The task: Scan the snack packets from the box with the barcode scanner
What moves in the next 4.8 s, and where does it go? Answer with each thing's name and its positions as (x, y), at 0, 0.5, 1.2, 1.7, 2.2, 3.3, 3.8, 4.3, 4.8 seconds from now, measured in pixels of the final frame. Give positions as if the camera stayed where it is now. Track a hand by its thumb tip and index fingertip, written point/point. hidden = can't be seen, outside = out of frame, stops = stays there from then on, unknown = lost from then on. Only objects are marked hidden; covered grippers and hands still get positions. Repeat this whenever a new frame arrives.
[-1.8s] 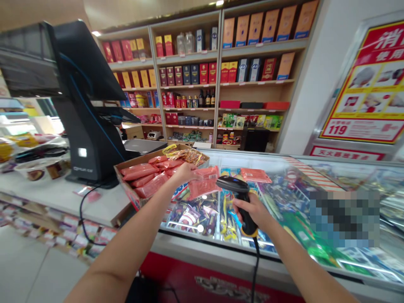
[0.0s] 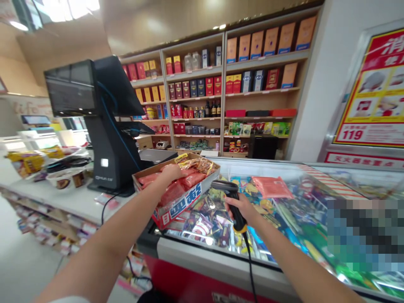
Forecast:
black and yellow barcode scanner: (233, 200) (235, 203) (246, 204) (260, 205) (267, 206) (287, 199) (244, 199) (252, 199) (256, 197)
red snack packet: hidden hidden (194, 164) (221, 184) (231, 186) (276, 190) stops
red snack packet: hidden hidden hidden hidden hidden hidden (169, 173) (171, 159) (216, 169)
right hand: (224, 199)/(226, 201) (226, 201)/(228, 205) (237, 203)/(238, 206) (248, 205)/(252, 210) (257, 203)/(261, 212) (278, 194)/(279, 202) (237, 197)/(239, 201) (245, 196)/(243, 197) (250, 196)/(246, 195)

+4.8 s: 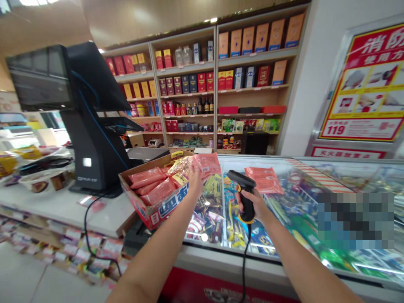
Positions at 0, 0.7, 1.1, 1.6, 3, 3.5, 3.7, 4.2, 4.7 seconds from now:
black and yellow barcode scanner: (246, 192) (239, 197) (240, 198) (240, 197) (253, 188) (242, 194) (241, 195) (243, 193) (241, 197)
red snack packet: (206, 165) (212, 173) (212, 173) (217, 175) (271, 186) stops
red snack packet: hidden hidden hidden hidden (147, 176) (154, 172) (156, 171) (184, 157) (210, 185)
left hand: (200, 164)/(198, 164) (204, 172)/(203, 174) (205, 173)/(203, 173) (214, 176)/(209, 176) (217, 172)/(214, 166) unknown
right hand: (240, 191)/(237, 191) (232, 198)/(234, 203) (232, 199)/(234, 203) (233, 198)/(232, 199) (246, 185)/(244, 187) (234, 193)/(234, 194) (234, 193)/(234, 194) (237, 193)/(236, 194) (233, 197)/(236, 203)

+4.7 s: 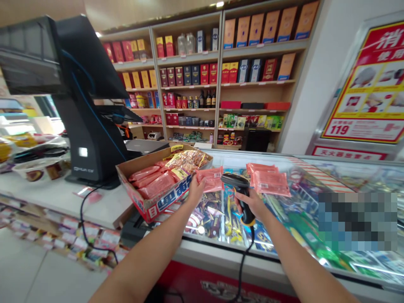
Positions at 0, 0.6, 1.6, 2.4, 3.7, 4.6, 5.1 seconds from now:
black and yellow barcode scanner: (242, 193) (243, 194) (325, 207) (235, 191) (242, 189) stops
red snack packet: (210, 179) (211, 180) (276, 186) (279, 191) stops
red snack packet: (158, 185) (158, 185) (158, 185) (161, 183) (204, 168) (215, 174) (216, 174)
left hand: (205, 178)/(203, 176) (206, 178)/(203, 176) (267, 186)/(257, 177) (164, 189)/(160, 181) (201, 164)/(199, 168) (214, 178)/(212, 178) (214, 175)/(212, 176)
right hand: (234, 193)/(236, 198) (234, 192)/(236, 197) (311, 202)/(310, 211) (228, 191)/(229, 193) (237, 187)/(237, 190) (232, 189)/(237, 197) (232, 188)/(236, 197)

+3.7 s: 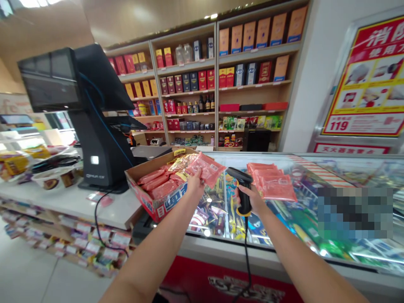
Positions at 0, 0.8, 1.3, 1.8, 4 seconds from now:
black and yellow barcode scanner: (243, 187) (242, 190) (242, 190) (298, 205) (239, 187)
red snack packet: (206, 169) (217, 175) (218, 175) hidden (282, 203)
left hand: (203, 166)/(202, 169) (217, 179)/(215, 179) (217, 176)/(215, 177) unknown
right hand: (238, 186)/(238, 189) (233, 187)/(238, 196) (234, 187)/(238, 196) (285, 201)/(288, 213) (232, 187)/(233, 194)

